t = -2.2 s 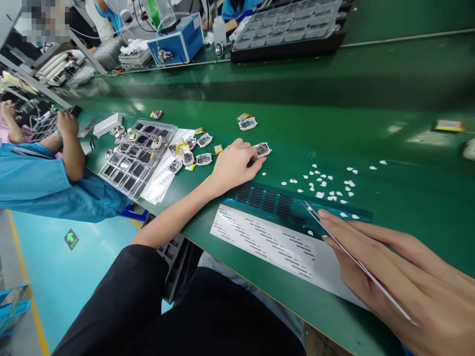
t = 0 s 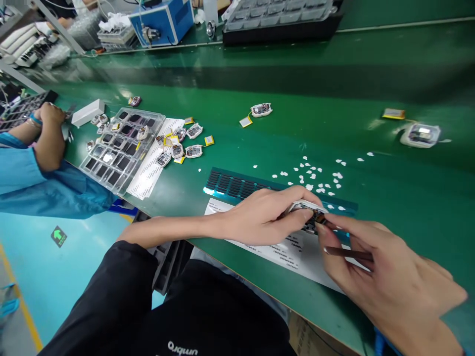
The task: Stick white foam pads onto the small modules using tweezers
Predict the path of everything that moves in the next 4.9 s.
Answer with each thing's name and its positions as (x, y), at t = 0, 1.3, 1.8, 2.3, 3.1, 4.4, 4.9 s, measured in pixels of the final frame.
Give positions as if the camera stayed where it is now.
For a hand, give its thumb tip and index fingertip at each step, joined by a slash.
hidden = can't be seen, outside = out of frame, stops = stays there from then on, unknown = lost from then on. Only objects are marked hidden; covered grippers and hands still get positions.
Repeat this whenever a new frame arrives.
metal tweezers: (349, 254) (351, 243) (344, 238) (345, 235) (348, 230) (356, 212) (351, 211)
small white module with yellow battery: (307, 214) (305, 219) (298, 215) (297, 221) stops
left hand: (313, 213)/(318, 213) (312, 219)/(322, 222) (304, 217)/(304, 210) (307, 230)/(306, 216) (306, 231)/(306, 222) (305, 227)/(298, 223) (304, 228)/(297, 224)
right hand: (323, 220)/(327, 204) (343, 217)/(332, 194) (331, 226)/(326, 207) (323, 239)/(323, 214) (318, 219)/(308, 219) (335, 210)/(327, 235) (329, 203)/(317, 227)

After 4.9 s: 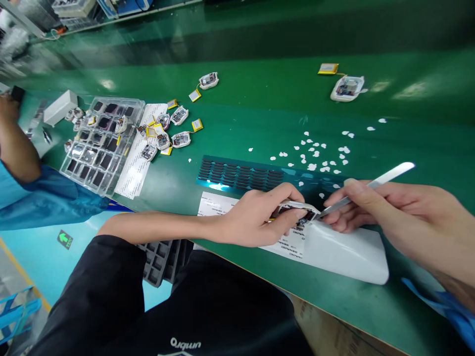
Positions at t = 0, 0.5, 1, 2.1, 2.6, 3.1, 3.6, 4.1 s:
metal tweezers: (364, 191) (373, 188) (357, 191) hidden hidden (384, 200) (384, 203) (385, 197)
small white module with yellow battery: (299, 213) (299, 212) (300, 213) (306, 209) (310, 217) (310, 217) (307, 218) (261, 143)
left hand: (308, 215)/(300, 211) (310, 215)/(300, 211) (310, 216)/(300, 211) (303, 221)/(327, 204) (310, 232)/(332, 206) (312, 234)/(329, 203) (309, 224)/(329, 204) (262, 139)/(268, 134)
right hand: (338, 185)/(322, 211) (347, 178)/(333, 205) (327, 193)/(323, 217) unknown

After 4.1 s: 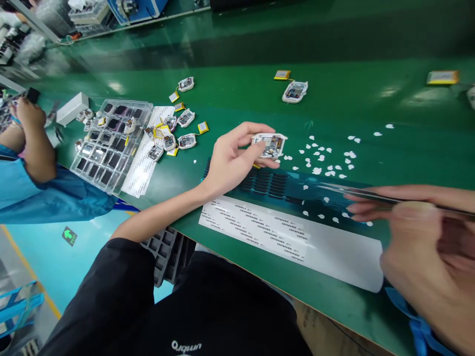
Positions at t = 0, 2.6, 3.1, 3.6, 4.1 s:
metal tweezers: (393, 202) (387, 234) (353, 262) (339, 261) (335, 251)
small white module with yellow battery: (268, 145) (292, 163) (288, 167) (289, 176) (291, 170)
left hand: (269, 142)/(275, 137) (293, 160)/(287, 166) (294, 173)/(268, 170) (295, 181)/(269, 179) (317, 179)/(281, 175)
right hand: (391, 206)/(361, 185) (378, 249)/(345, 215) (344, 245)/(320, 218) (348, 258)/(304, 223) (328, 244)/(307, 214)

